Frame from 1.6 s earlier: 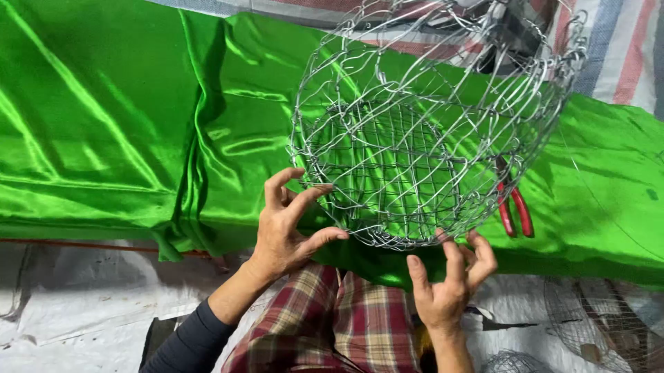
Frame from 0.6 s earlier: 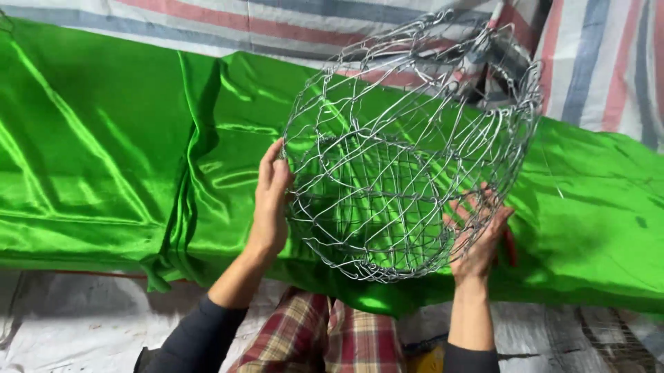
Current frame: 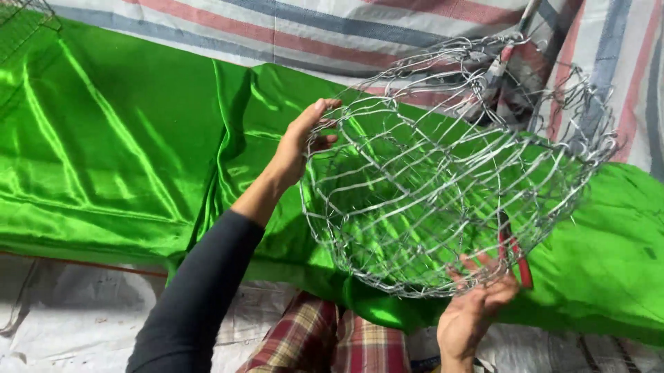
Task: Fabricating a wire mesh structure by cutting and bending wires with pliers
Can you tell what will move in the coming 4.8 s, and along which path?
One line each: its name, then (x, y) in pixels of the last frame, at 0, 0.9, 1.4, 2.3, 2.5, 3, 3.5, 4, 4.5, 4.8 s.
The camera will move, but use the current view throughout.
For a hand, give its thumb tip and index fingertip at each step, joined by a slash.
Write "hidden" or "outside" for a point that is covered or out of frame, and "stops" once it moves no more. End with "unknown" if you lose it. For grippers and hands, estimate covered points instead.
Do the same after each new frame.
wire mesh basket: (446, 171) (452, 171) (444, 167) (433, 157) (431, 155) (436, 160) (432, 166) (430, 167) (428, 169) (425, 164)
green satin cloth: (348, 192) (329, 193) stops
left hand: (315, 105)/(341, 105) (268, 250)/(252, 230) (323, 281)/(312, 255) (327, 229)/(314, 226) (327, 223)/(323, 214) (324, 217)/(331, 197) (334, 270)/(325, 241) (356, 272)/(333, 255) (300, 235)/(273, 199) (292, 180)/(298, 158)
right hand: (480, 292)/(500, 271) (475, 276)/(495, 261) (465, 269)/(479, 265) (372, 283)/(388, 270) (373, 281)/(390, 276) (376, 285)/(389, 281) (418, 291)/(445, 279) (414, 292)/(422, 281) (492, 281)/(517, 259) (459, 268)/(513, 221)

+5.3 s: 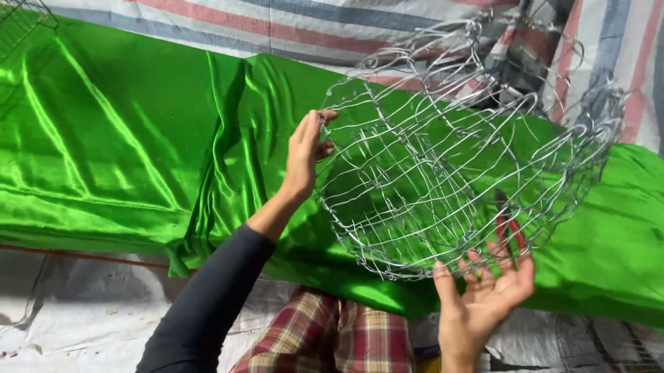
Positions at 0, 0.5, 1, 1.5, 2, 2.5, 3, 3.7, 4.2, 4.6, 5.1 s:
wire mesh basket: (462, 155) (447, 148) (443, 148) (446, 152) (434, 156) (434, 151) (449, 158) (442, 159) (443, 153) (442, 155) (441, 144)
left hand: (312, 118)/(335, 116) (356, 235)/(347, 209) (378, 233)/(364, 211) (376, 242)/(347, 209) (401, 270)/(390, 245) (401, 246)/(390, 246) (314, 169)/(307, 146) (326, 117)/(330, 106) (378, 253)/(368, 225) (387, 258)/(360, 232) (386, 258)/(361, 233)
right hand: (441, 273)/(523, 251) (418, 279)/(438, 271) (396, 264)/(407, 259) (434, 287)/(473, 282) (438, 265)/(440, 251) (437, 247)/(432, 253) (539, 247)/(513, 223) (443, 281)/(482, 248) (404, 278)/(421, 257) (394, 263)/(412, 263) (395, 262)/(411, 268)

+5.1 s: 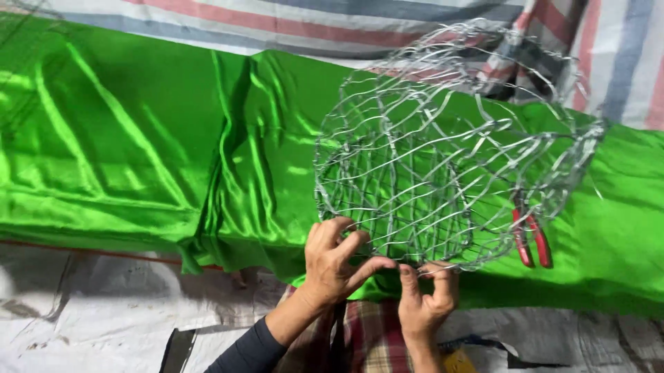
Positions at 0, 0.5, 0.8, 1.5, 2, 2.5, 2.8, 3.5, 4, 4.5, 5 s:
wire mesh basket: (451, 147) (448, 148) (449, 148) (453, 145) (460, 154) (456, 153) (453, 146) (439, 134) (439, 137) (445, 138) (458, 154)
left hand: (392, 264)/(367, 238) (383, 269)/(372, 244) (387, 263)/(370, 242) (357, 252)/(334, 223) (333, 161)/(323, 131) (323, 106)/(331, 99) (345, 224)/(339, 183) (333, 204)/(337, 184) (338, 203)/(336, 187) (338, 209)/(344, 186) (382, 245)/(385, 228)
right hand: (402, 266)/(418, 273) (431, 277)/(446, 269) (420, 274)/(446, 264) (481, 283)/(515, 270) (574, 227)/(535, 189) (496, 279)/(507, 263) (457, 297)/(476, 291) (371, 240)/(406, 249) (377, 239)/(413, 261) (400, 256)/(429, 257) (466, 267)/(472, 258)

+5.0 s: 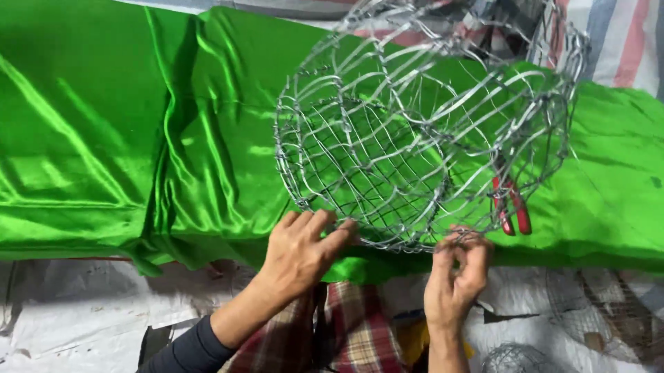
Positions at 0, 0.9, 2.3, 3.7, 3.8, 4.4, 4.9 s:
wire mesh basket: (425, 124) (426, 113) (425, 131) (460, 186) (457, 183) (417, 133) (412, 140)
green satin cloth: (296, 143) (296, 143) (296, 143) (328, 157) (320, 156) stops
left hand: (350, 234)/(351, 216) (340, 241)/(326, 220) (223, 70)/(248, 54) (256, 90)/(255, 51) (262, 137)/(252, 99) (339, 273)/(336, 250) (349, 257)/(368, 233)
right hand: (443, 248)/(448, 238) (516, 244)/(534, 235) (504, 236)/(511, 211) (540, 234)/(516, 240) (526, 227)/(496, 217) (487, 223)/(502, 199) (414, 273)/(458, 253)

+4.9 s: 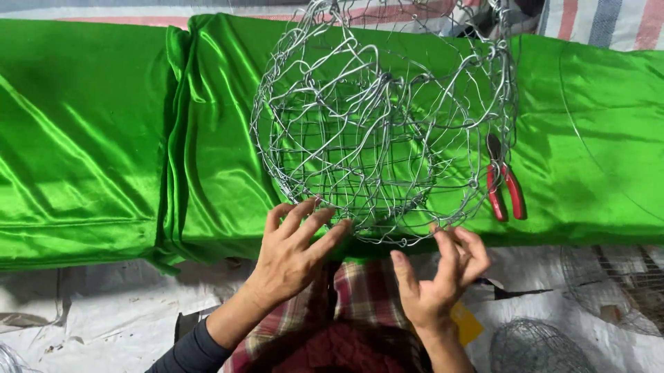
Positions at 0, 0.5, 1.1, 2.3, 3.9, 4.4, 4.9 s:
wire mesh basket: (386, 119) (384, 119) (387, 115) (429, 137) hidden hidden hidden
green satin cloth: (303, 140) (303, 140) (303, 140) (303, 140) (306, 171) (313, 160) (295, 151)
left hand: (334, 238)/(349, 214) (338, 238)/(353, 218) (316, 247)/(316, 241) (253, 97)/(280, 69) (381, 55)/(372, 52) (247, 119)/(230, 94) (226, 204)/(227, 169)
right hand: (397, 250)/(439, 229) (390, 245)/(413, 242) (454, 262)/(482, 257) (506, 250)/(499, 222) unknown

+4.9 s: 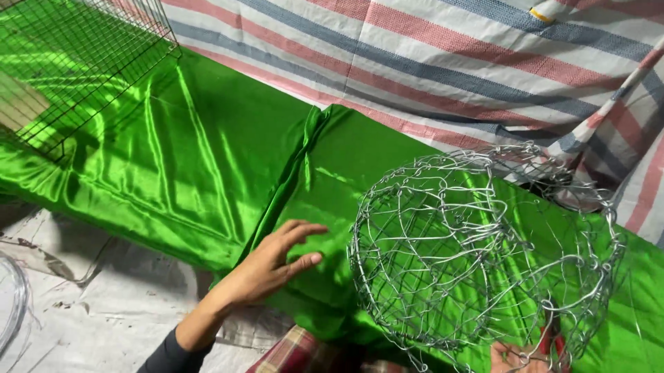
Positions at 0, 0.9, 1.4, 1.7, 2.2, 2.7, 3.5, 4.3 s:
wire mesh basket: hidden (479, 253) (482, 245) (481, 246) (479, 249) (486, 251) (494, 263) (491, 252)
left hand: (320, 260)/(327, 230) outside/(401, 331) (415, 353)/(399, 329) (416, 350)/(397, 330) (411, 357)/(397, 334) (401, 351)/(402, 328) (374, 210)/(381, 192) (411, 149)/(426, 156)

